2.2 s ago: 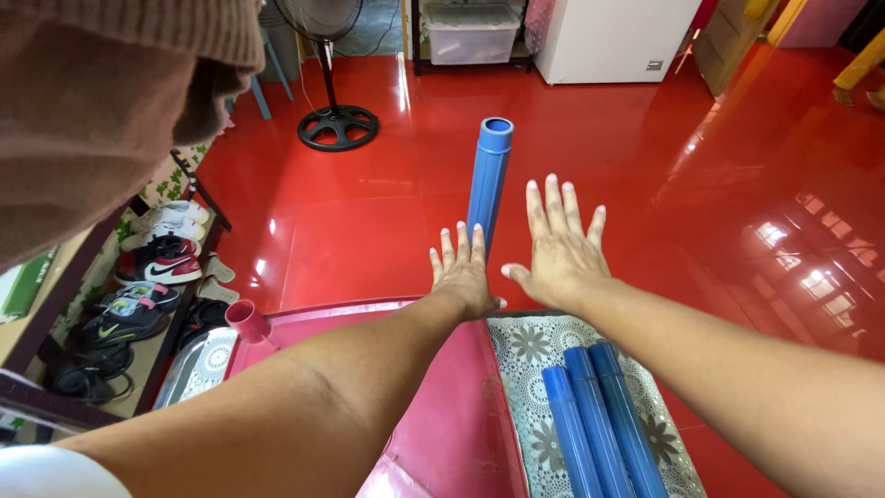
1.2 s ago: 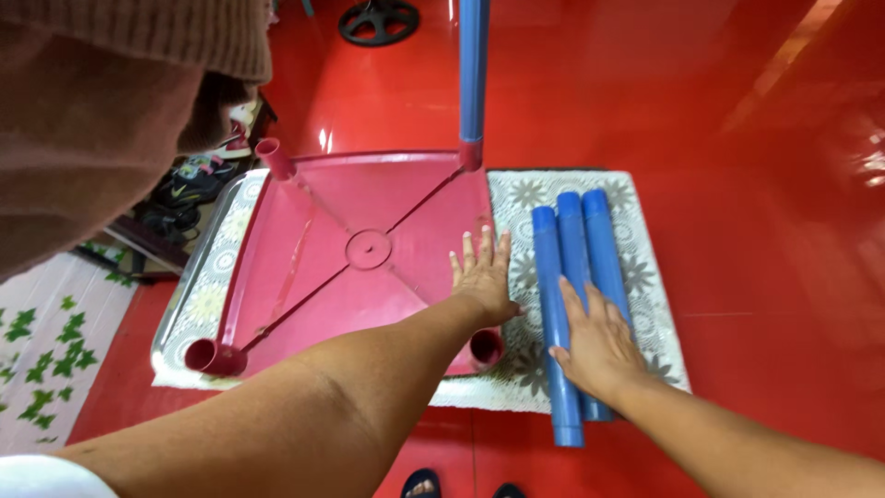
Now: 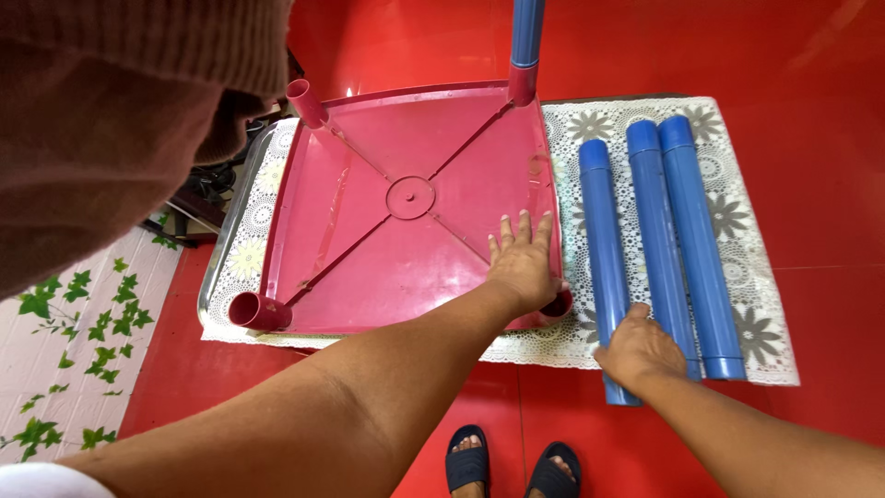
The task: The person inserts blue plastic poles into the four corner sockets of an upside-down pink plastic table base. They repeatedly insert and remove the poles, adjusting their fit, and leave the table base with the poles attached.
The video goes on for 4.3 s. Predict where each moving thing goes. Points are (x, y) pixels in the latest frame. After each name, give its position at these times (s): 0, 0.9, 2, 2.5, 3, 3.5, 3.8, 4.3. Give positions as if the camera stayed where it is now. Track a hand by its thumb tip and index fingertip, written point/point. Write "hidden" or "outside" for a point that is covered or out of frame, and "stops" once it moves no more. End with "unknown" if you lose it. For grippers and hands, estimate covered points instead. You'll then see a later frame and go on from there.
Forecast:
blue plastic pole: (607, 270) (617, 119) (323, 28) outside outside outside outside outside
left hand: (567, 289)/(546, 211) (659, 191)/(627, 63) (279, 59)/(255, 25) outside outside outside outside outside
right hand: (596, 349)/(641, 320) (744, 79)/outside outside outside outside outside outside outside

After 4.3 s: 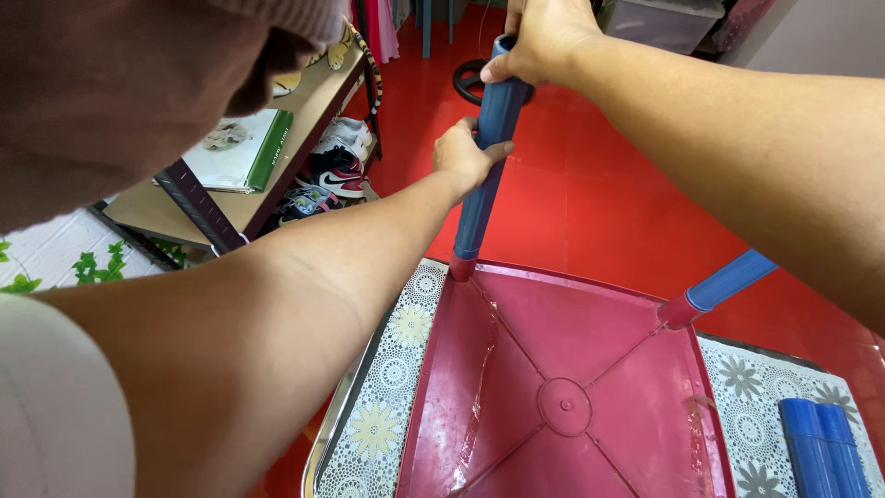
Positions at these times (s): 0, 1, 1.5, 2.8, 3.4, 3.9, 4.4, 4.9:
blue plastic pole: (487, 163) (487, 170) (486, 172) (487, 182) stops
blue plastic pole: (814, 466) (814, 466) (814, 466) (814, 466) (814, 466) (814, 466) outside outside
left hand: (510, 150)/(481, 126) (507, 150)/(487, 111) (506, 143)/(485, 114) (539, 270)/(516, 182) (627, 442)/(631, 340) outside/(724, 464) outside outside
right hand: (490, 77)/(519, 36) (496, 102)/(495, 64) (491, 86)/(514, 56) (572, 280)/(611, 183) outside/(757, 421) outside outside outside

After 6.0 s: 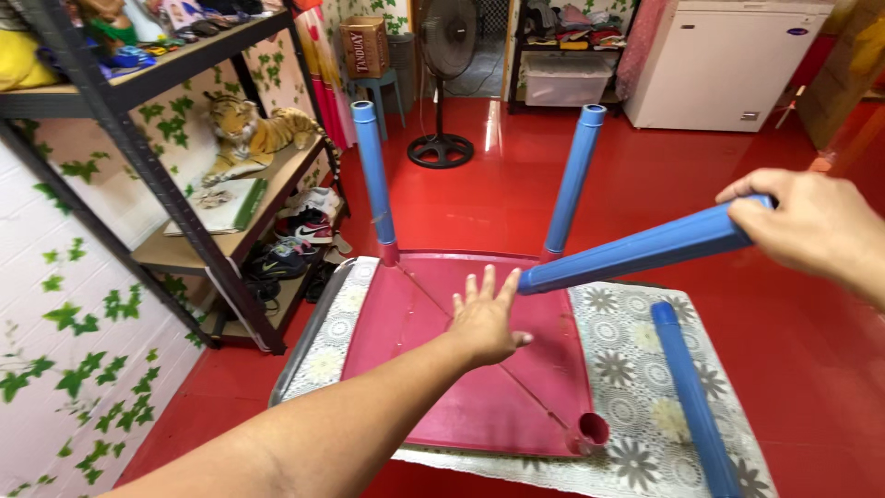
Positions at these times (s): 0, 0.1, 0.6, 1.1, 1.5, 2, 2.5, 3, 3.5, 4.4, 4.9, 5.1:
blue plastic pole: (643, 249) (626, 247) (497, 251) (376, 261) (334, 302) (324, 318) (312, 331) (315, 335) (316, 351) (288, 340) stops
left hand: (531, 343)/(516, 267) (532, 337)/(510, 258) (476, 326)/(455, 256) (383, 314)/(373, 278) (349, 341)/(332, 307) (342, 350)/(321, 319) (338, 343)/(322, 311) (337, 342)/(313, 320) (324, 348)/(309, 312) (425, 406)/(371, 348) (503, 342)/(475, 258) (551, 352)/(529, 262)
right hand: (745, 208)/(736, 202) (709, 189)/(697, 186) (532, 183)/(535, 182) (369, 190)/(374, 180) (312, 230)/(316, 213) (276, 262)/(300, 225) (278, 293)/(266, 261) (264, 292)/(284, 251) (277, 305)/(276, 267) (401, 351)/(385, 253) (550, 390)/(558, 292) (609, 413)/(623, 316)

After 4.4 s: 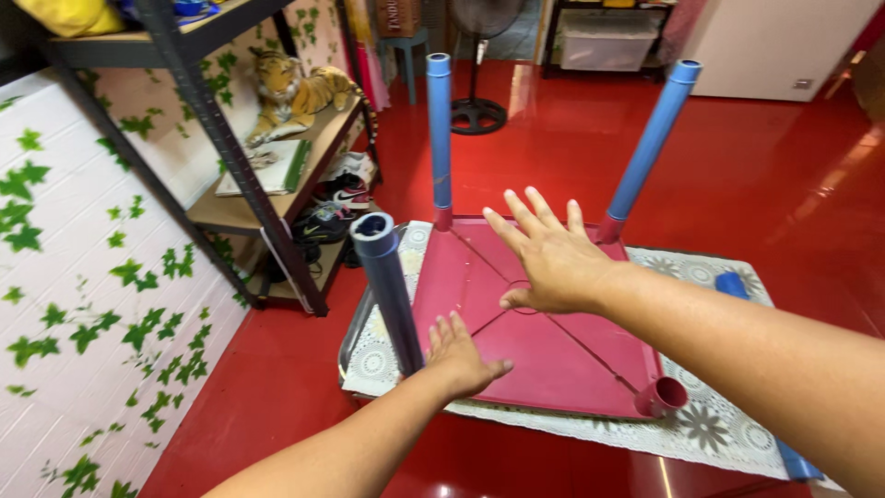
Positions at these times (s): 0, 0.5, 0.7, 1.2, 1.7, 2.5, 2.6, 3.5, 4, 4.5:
blue plastic pole: (761, 367) (761, 367) (761, 367) (761, 367) (761, 367) (760, 354) (767, 355) (851, 295) (770, 322) (737, 333)
left hand: (511, 367)/(449, 310) (597, 306)/(568, 220) (649, 317)/(627, 225) (726, 332)/(716, 240) (774, 359)/(764, 273) (713, 374)/(689, 308) (710, 376)/(685, 309) (831, 338)/(836, 260) (774, 346)/(785, 301) (742, 359)/(739, 318)
right hand: (507, 311)/(489, 211) (658, 353)/(669, 255) (718, 378)/(737, 281) (813, 406)/(844, 319) (851, 436)/(876, 362) (781, 454)/(808, 425) (787, 454)/(813, 428) outside (848, 274)/(863, 259) (792, 276)/(842, 277)

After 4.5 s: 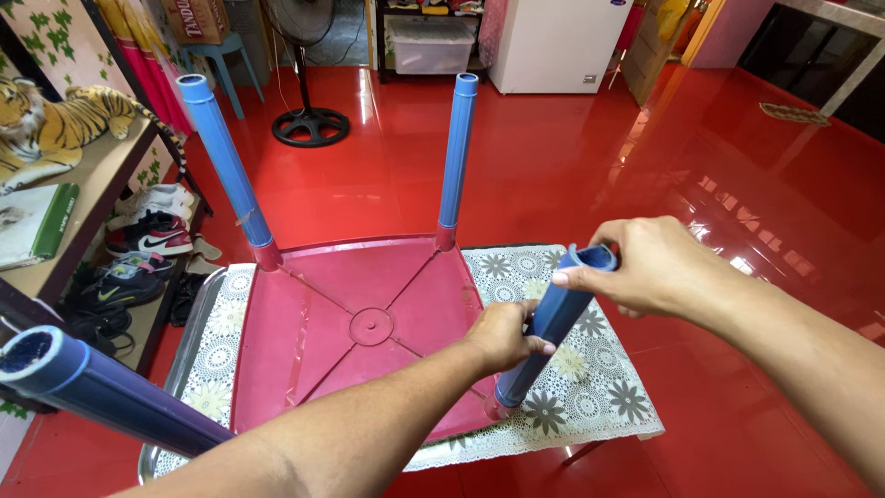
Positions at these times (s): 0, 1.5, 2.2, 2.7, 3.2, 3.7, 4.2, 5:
blue plastic pole: (545, 332) (559, 343) (558, 345) (561, 340) (558, 344) (557, 343) (557, 339) (554, 332)
left hand: (554, 355)/(549, 313) (567, 349)/(551, 303) (587, 351)/(558, 304) (590, 352)/(556, 306) (582, 358)/(556, 322) (572, 345)/(567, 305) (576, 344)/(565, 301) (573, 345)/(560, 303)
right hand: (563, 283)/(604, 272) (572, 318)/(550, 263) (600, 324)/(581, 286) (573, 296)/(594, 266) (573, 305)/(614, 284) (606, 314)/(576, 280) (576, 295)/(584, 263) (570, 286)/(585, 257)

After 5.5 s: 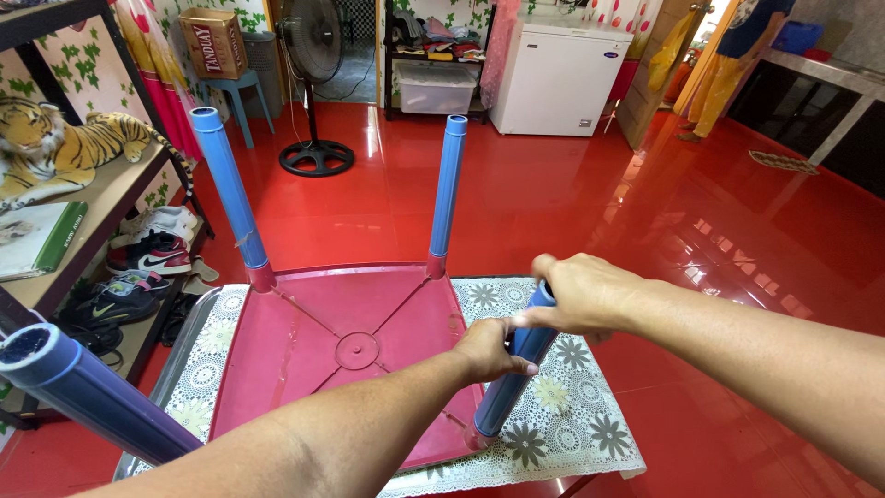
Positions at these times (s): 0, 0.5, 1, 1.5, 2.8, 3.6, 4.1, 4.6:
blue plastic pole: (520, 362) (515, 366) (526, 335) (596, 270) (530, 373) (489, 362) (485, 359) (472, 320)
left hand: (535, 376)/(521, 337) (536, 385)/(525, 342) (530, 377)/(519, 337) (517, 301)/(529, 260) (492, 332)/(514, 300) (446, 306)/(462, 286) (445, 289)/(456, 257) (443, 235)/(441, 203)
right hand: (528, 319)/(555, 294) (550, 327)/(531, 303) (576, 267)/(543, 264) (663, 285)/(682, 266) (550, 454)/(566, 448) (510, 456)/(525, 448) (517, 426)/(530, 401) (474, 242)/(491, 219)

